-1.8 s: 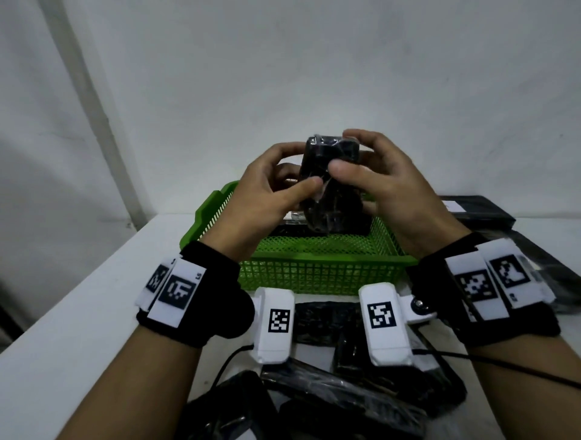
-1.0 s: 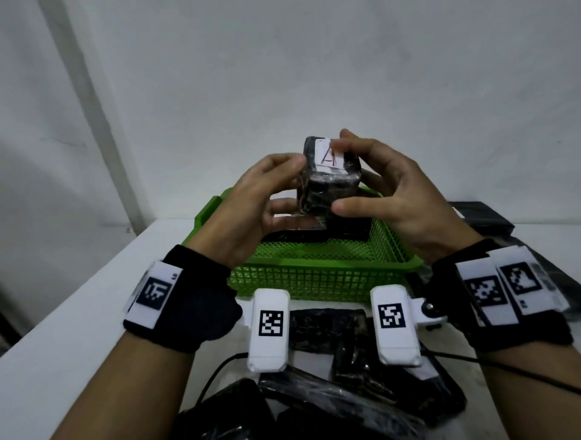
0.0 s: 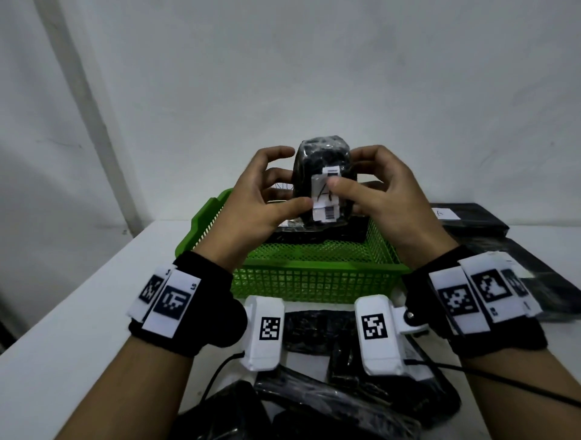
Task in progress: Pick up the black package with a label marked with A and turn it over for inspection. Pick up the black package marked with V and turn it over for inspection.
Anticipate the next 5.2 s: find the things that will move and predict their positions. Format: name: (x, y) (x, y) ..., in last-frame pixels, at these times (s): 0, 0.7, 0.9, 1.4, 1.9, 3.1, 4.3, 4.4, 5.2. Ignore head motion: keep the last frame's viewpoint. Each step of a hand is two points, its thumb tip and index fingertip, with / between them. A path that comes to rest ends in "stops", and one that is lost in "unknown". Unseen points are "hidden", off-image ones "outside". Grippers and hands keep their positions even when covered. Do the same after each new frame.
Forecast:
black wrapped package with white label and red A: (323, 181) (344, 174) (329, 177) (339, 172) (345, 179) (336, 187) (229, 242) (228, 241) (223, 242)
left hand: (312, 201)/(298, 156) (309, 184)/(314, 151) (311, 189)/(309, 167) (302, 178)/(307, 162) (311, 187)/(318, 173) (306, 187)/(318, 172) (210, 207)/(207, 198) (211, 203)/(207, 196) (315, 328)/(313, 301)
right hand: (329, 177)/(342, 158) (346, 173)/(344, 162) (334, 173)/(343, 163) (339, 179)/(345, 160) (341, 183)/(342, 169) (325, 199)/(331, 180) (231, 269)/(233, 228) (229, 261)/(234, 223) (331, 339)/(349, 321)

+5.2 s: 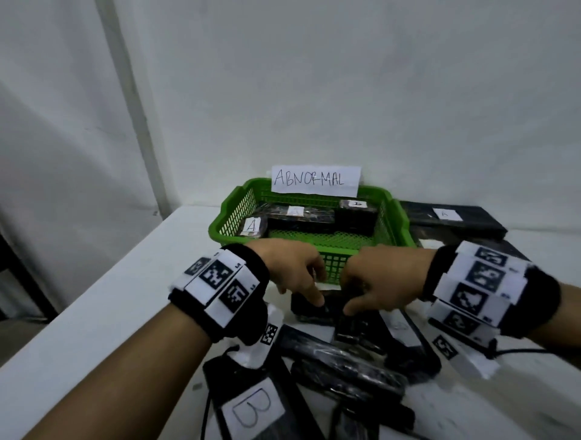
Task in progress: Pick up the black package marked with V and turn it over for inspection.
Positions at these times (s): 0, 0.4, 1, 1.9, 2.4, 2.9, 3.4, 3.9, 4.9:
small black package with cream V/A label: (327, 307) (346, 210) (336, 174) (347, 191) (350, 184) (354, 182) (346, 188) (348, 187) (355, 181)
left hand: (327, 303)/(326, 282) (330, 201)/(327, 211) (319, 177)/(319, 160) (332, 174)/(332, 169) (341, 186)/(340, 176) (345, 185)/(340, 171) (342, 193)/(339, 178) (342, 183)/(335, 173) (327, 178)/(338, 166)
right hand: (340, 312)/(355, 300) (362, 227)/(369, 198) (344, 173)/(350, 162) (356, 168)/(356, 176) (353, 186)/(363, 178) (357, 187)/(365, 169) (353, 178)/(357, 177) (350, 188)/(361, 166) (359, 178)/(379, 163)

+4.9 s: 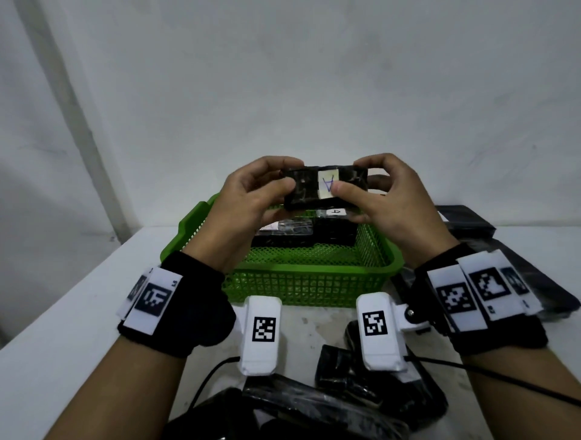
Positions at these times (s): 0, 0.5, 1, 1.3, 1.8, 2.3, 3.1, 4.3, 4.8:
small black package with cream V/A label: (325, 186) (325, 195) (327, 180) (343, 190) (330, 190) (317, 192) (322, 195) (265, 195) (251, 245)
left hand: (291, 184)/(303, 169) (296, 163)/(312, 179) (318, 203)/(322, 195) (333, 218)/(334, 202) (319, 219)/(318, 196) (302, 170)/(316, 190) (315, 214)/(311, 185) (255, 180)/(267, 171) (226, 252)/(229, 240)
right hand: (329, 181)/(351, 164) (308, 200)/(329, 147) (322, 199)/(345, 130) (338, 180)/(341, 159) (344, 153)/(316, 169) (305, 215)/(322, 152) (326, 177)/(327, 173) (270, 195)/(269, 167) (252, 235)/(251, 224)

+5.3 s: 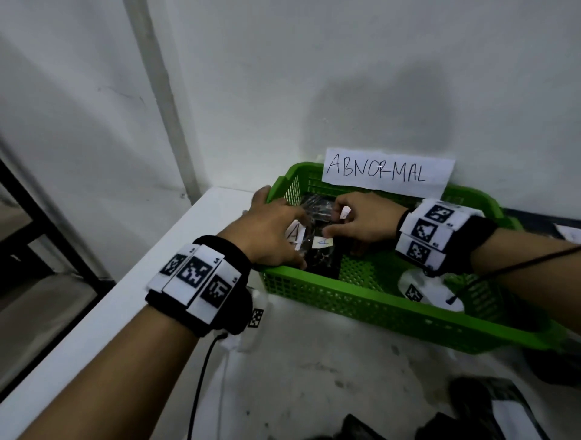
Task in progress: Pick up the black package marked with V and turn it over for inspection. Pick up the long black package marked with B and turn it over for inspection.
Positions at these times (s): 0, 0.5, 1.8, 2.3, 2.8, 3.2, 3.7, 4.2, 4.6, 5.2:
black wrapped package with white label and red A: (296, 236) (310, 236) (300, 291) (300, 291) hidden hidden hidden hidden hidden hidden
small black package with cream V/A label: (323, 247) (333, 247) (340, 252) stops
large long black package with B label: hidden hidden outside (282, 404) (474, 210) (509, 191) (501, 194) (519, 212) (514, 212) (513, 186)
left hand: (307, 265)/(308, 219) (311, 260)/(304, 217) outside/(300, 408) (224, 388)/(201, 315) (451, 208)/(399, 167) (490, 201)/(420, 149) (479, 209)/(427, 146) (480, 188)/(422, 182) (509, 190)/(426, 161) (472, 193)/(426, 141)
right hand: (322, 231)/(333, 222) (332, 228)/(334, 231) outside/(312, 423) (343, 383)/(348, 342) (548, 218)/(571, 186) (565, 210)/outside (541, 214)/outside outside (578, 214)/outside outside

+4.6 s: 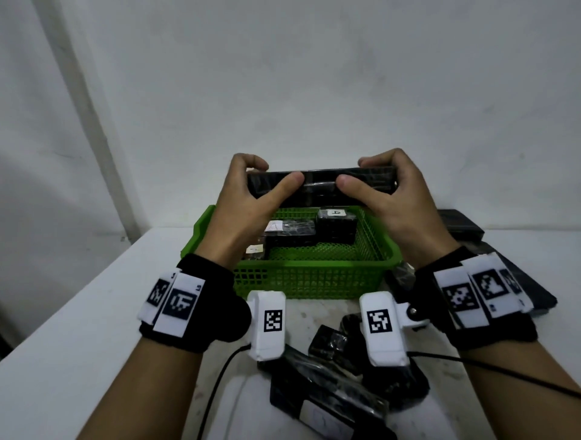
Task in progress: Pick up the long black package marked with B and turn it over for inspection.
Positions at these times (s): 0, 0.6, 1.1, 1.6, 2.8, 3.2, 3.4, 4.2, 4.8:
large long black package with B label: (322, 186) (324, 174) (330, 179) (332, 179) (317, 181) (330, 190) (318, 191) (351, 174) (335, 188)
left hand: (300, 169)/(271, 165) (294, 177)/(272, 155) (299, 174)/(282, 154) (297, 178)/(276, 162) (270, 159)/(313, 170) (305, 181)/(316, 165) (288, 166)/(316, 169) (332, 219)/(319, 164) (304, 189)/(308, 156)
right hand: (339, 178)/(361, 168) (348, 178)/(359, 166) (348, 190)/(367, 151) (349, 183)/(374, 158) (358, 177)/(366, 153) (331, 202)/(334, 145) (321, 217)/(324, 159) (336, 190)/(355, 148) (329, 195)/(340, 148)

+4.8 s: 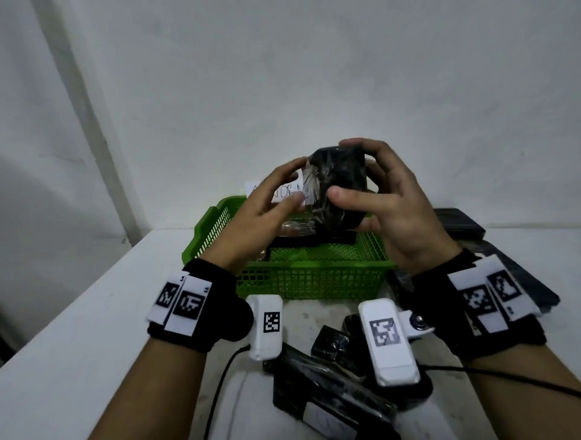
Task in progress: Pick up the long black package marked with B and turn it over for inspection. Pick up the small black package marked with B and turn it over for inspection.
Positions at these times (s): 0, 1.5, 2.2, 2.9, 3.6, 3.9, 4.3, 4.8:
large long black package with B label: (335, 189) (330, 190) (484, 334) (473, 341) (473, 341) (473, 341) hidden hidden
small slim black package with B label: (330, 415) (330, 415) (330, 415) (330, 415) (329, 394) (323, 323) (309, 374) (292, 261)
narrow black package in shiny wrap: (334, 381) (334, 381) (334, 381) (334, 381) (314, 357) (283, 323) (294, 394) (293, 377)
left hand: (304, 189)/(307, 156) (306, 175)/(310, 153) (475, 331)/(463, 309) (441, 304)/(422, 297) (283, 384)/(298, 353) (272, 307)/(282, 306) (266, 373)/(279, 364) (280, 280)/(280, 265)
right hand: (329, 195)/(340, 148) (344, 243)/(345, 156) (532, 379)/(488, 303) (455, 340)/(430, 281) (340, 390)/(353, 355) (342, 355)/(329, 305) (321, 397)/(328, 364) (296, 223)/(297, 222)

